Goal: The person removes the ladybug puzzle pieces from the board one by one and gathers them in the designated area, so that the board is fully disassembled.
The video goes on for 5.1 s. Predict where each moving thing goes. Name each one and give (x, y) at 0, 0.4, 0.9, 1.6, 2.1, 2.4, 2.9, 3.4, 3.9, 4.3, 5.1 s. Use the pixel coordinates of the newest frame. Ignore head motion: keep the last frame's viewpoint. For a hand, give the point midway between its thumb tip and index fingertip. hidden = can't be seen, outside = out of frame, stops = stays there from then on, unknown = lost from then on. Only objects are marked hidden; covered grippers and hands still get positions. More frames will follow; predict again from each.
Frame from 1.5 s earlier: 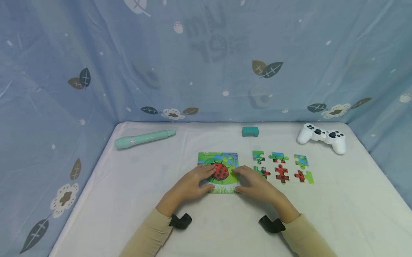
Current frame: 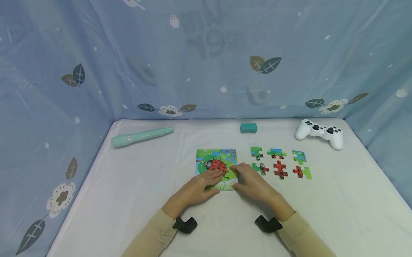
light green corner puzzle piece: (230, 181) (250, 173) (293, 179) (307, 188) stops
right hand: (233, 178) (253, 172) (297, 180) (310, 190) (311, 189) (310, 185) (276, 183) (236, 181) (221, 182) stops

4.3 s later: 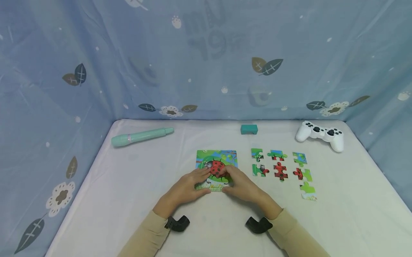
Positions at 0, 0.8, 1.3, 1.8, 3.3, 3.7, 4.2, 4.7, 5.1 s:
green and red edge puzzle piece: (216, 183) (217, 182) (228, 177) (263, 180) (284, 189) stops
right hand: (221, 184) (221, 181) (234, 176) (269, 181) (288, 189) (277, 183) (239, 181) (208, 180) (205, 180)

